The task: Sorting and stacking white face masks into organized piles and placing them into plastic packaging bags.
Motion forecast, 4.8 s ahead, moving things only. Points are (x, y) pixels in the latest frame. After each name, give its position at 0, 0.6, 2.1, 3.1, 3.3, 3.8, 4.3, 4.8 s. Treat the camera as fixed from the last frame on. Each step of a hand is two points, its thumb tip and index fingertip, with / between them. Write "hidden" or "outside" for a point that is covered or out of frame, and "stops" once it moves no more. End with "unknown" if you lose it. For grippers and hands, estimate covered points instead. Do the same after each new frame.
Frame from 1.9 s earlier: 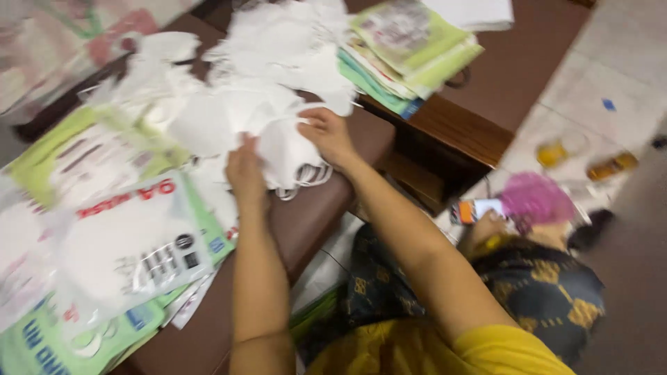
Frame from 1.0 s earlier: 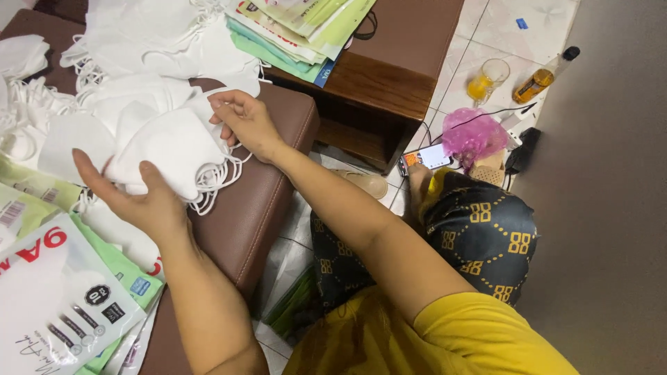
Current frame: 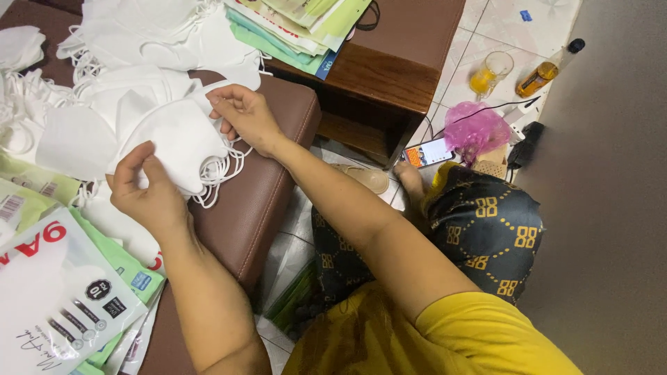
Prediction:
stack of white face masks: (172, 144) (172, 144) (137, 137) (138, 140) (133, 150) (167, 174) (126, 164) (151, 156)
white face mask: hidden hidden hidden hidden (192, 102) (151, 151) hidden hidden
left hand: (151, 164)/(154, 148) (152, 164)/(153, 148) (115, 163)/(103, 155) (116, 162)/(103, 154) (110, 169)/(97, 160) (130, 158)/(138, 156) (121, 167)/(33, 172) (137, 174)/(125, 162)
right hand: (214, 104)/(209, 98) (214, 103)/(208, 98) (203, 115)/(207, 79) (207, 108)/(212, 93) (208, 91)/(210, 87) (151, 138)/(158, 128) (224, 98)/(230, 82) (227, 97)/(236, 89)

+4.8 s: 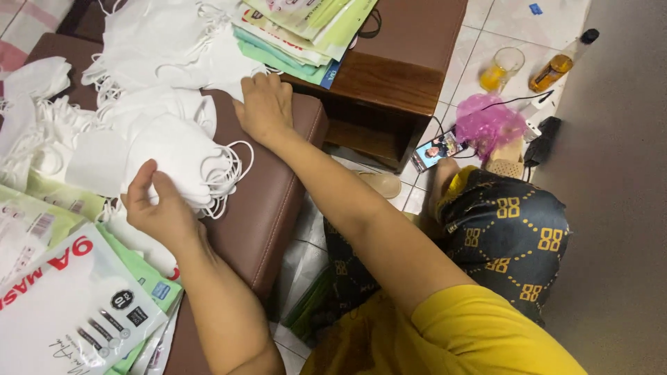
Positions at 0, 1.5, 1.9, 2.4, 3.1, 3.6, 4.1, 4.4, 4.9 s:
stack of white face masks: (172, 156) (163, 159) (121, 171) (146, 167) (147, 154) (146, 150) (139, 149) (146, 151) (167, 167)
white face mask: hidden hidden hidden hidden hidden (156, 97) (154, 91) (176, 82) (160, 105)
left hand: (160, 173)/(150, 163) (151, 180)/(153, 189) (131, 185)/(39, 215) (149, 175)/(142, 165) (149, 165)/(141, 155) (149, 163)/(143, 153) (144, 162)/(137, 151) (148, 169)/(141, 155) (106, 169)/(140, 154)
right hand: (238, 102)/(246, 94) (179, 197)/(180, 184) (252, 86)/(245, 78) (209, 115)/(208, 91) (193, 110)/(199, 97) (182, 99)/(203, 75) (191, 83)/(192, 82) (209, 51)/(208, 39) (187, 60)/(185, 55)

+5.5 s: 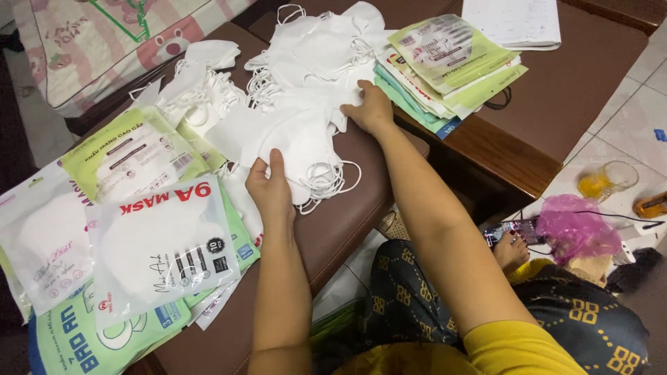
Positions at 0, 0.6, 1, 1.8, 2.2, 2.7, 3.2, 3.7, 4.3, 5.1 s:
stack of white face masks: (302, 151) (303, 151) (303, 154) (303, 151) (301, 150) (298, 150) (294, 166) (297, 152) (309, 136) (292, 155)
white face mask: (333, 96) (363, 71) (343, 84) hidden hidden hidden hidden hidden hidden hidden
white face mask: hidden hidden hidden (317, 109) (311, 105) (337, 73) (311, 143) (295, 141) hidden hidden
white face mask: hidden hidden hidden hidden hidden hidden hidden hidden (339, 112) (323, 117)
left hand: (274, 154)/(274, 150) (277, 153)/(285, 160) (277, 155)/(285, 157) (274, 152)/(273, 150) (273, 151)/(271, 149) (273, 154)/(276, 151) (274, 149)/(274, 149) (269, 148)/(256, 147) (293, 159)/(300, 135) (267, 162)/(263, 149)
right hand: (344, 108)/(362, 84) (400, 60)/(401, 54) (376, 71)/(380, 67) (331, 127)/(341, 111) (324, 121)/(326, 120) (365, 71)/(367, 65) (320, 122)/(318, 117) (336, 110)/(334, 105) (351, 137)/(352, 137) (344, 137)/(343, 135)

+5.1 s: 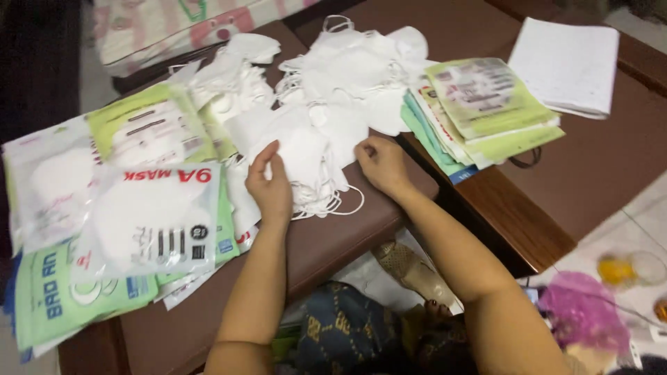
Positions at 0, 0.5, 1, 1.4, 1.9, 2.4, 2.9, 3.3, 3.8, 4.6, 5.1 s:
stack of white face masks: (302, 156) (303, 155) (279, 143) (278, 145) (294, 153) (303, 164) (310, 169) (311, 156) (297, 154) (286, 156) (321, 148)
white face mask: (342, 127) (344, 127) (340, 126) (358, 112) (347, 121) (350, 127) (347, 125) (355, 125) (344, 128) (343, 121) (328, 132)
left hand: (277, 157)/(275, 144) (279, 156)/(280, 143) (258, 155)/(258, 138) (257, 159)/(257, 141) (273, 163)/(276, 149) (287, 177)/(293, 165) (292, 180)/(298, 166) (288, 165)/(290, 149) (282, 161)/(277, 145) (272, 162)/(266, 149) (315, 145)/(316, 148)
right hand: (358, 151)/(358, 149) (360, 145)/(360, 144) (322, 156)/(338, 146) (387, 121)/(397, 121) (363, 130)/(380, 131) (368, 144)/(381, 126) (365, 139)/(371, 130) (369, 137)/(374, 130) (364, 132)/(378, 122) (367, 120)/(371, 126) (358, 123)/(359, 125)

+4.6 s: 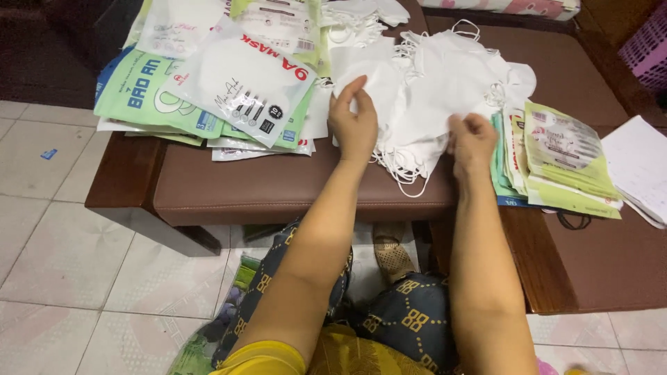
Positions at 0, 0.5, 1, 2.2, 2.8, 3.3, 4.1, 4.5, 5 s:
stack of white face masks: (377, 96) (405, 113) (388, 104) (383, 103) (389, 103) (382, 100) stops
white face mask: (436, 104) (419, 103) hidden hidden hidden hidden hidden hidden hidden
white face mask: hidden hidden hidden (431, 117) (434, 116) (428, 123) (430, 130) (438, 137) (467, 95)
left hand: (362, 93)/(365, 79) (403, 105)/(399, 111) (374, 96)/(377, 106) (369, 89)/(364, 92) (375, 92)/(372, 94) (369, 90)/(366, 91) (367, 91)/(364, 92) (369, 92)/(367, 95) (370, 93)/(368, 96)
right hand: (456, 116)/(458, 122) (450, 111)/(448, 115) (438, 135)/(443, 133) (424, 145)/(437, 136) (428, 145)/(439, 138) (443, 134)/(449, 135) (460, 135)/(462, 129) (476, 128)/(471, 126) (496, 105)/(499, 103)

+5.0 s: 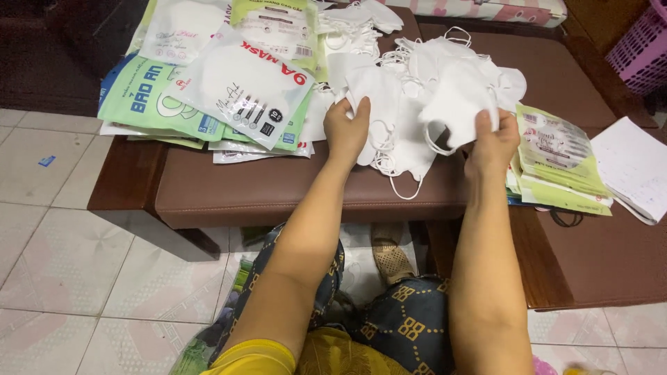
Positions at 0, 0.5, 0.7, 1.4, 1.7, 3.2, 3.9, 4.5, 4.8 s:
stack of white face masks: (373, 107) (386, 129) (388, 123) (372, 111) (390, 132) (387, 117) (389, 134) (386, 115) (388, 120)
white face mask: (459, 102) (399, 119) hidden hidden hidden hidden hidden hidden hidden
white face mask: hidden hidden (426, 127) (447, 116) (414, 124) hidden hidden hidden hidden
white face mask: hidden hidden hidden hidden hidden (451, 112) (402, 122) hidden hidden
left hand: (364, 100)/(363, 103) (381, 111)/(377, 112) (372, 108)/(362, 98) (358, 103)/(351, 99) (392, 113)/(388, 109) (371, 104)/(368, 109) (387, 111)/(382, 114) (374, 102)/(363, 96) (369, 107)/(372, 80)
right hand: (487, 112)/(490, 110) (442, 108)/(433, 113) (410, 149)/(424, 133) (477, 114)/(482, 114) (441, 110)/(448, 110) (476, 124)/(483, 120) (426, 115)/(429, 115) (408, 150)/(428, 133) (451, 127)/(456, 124)

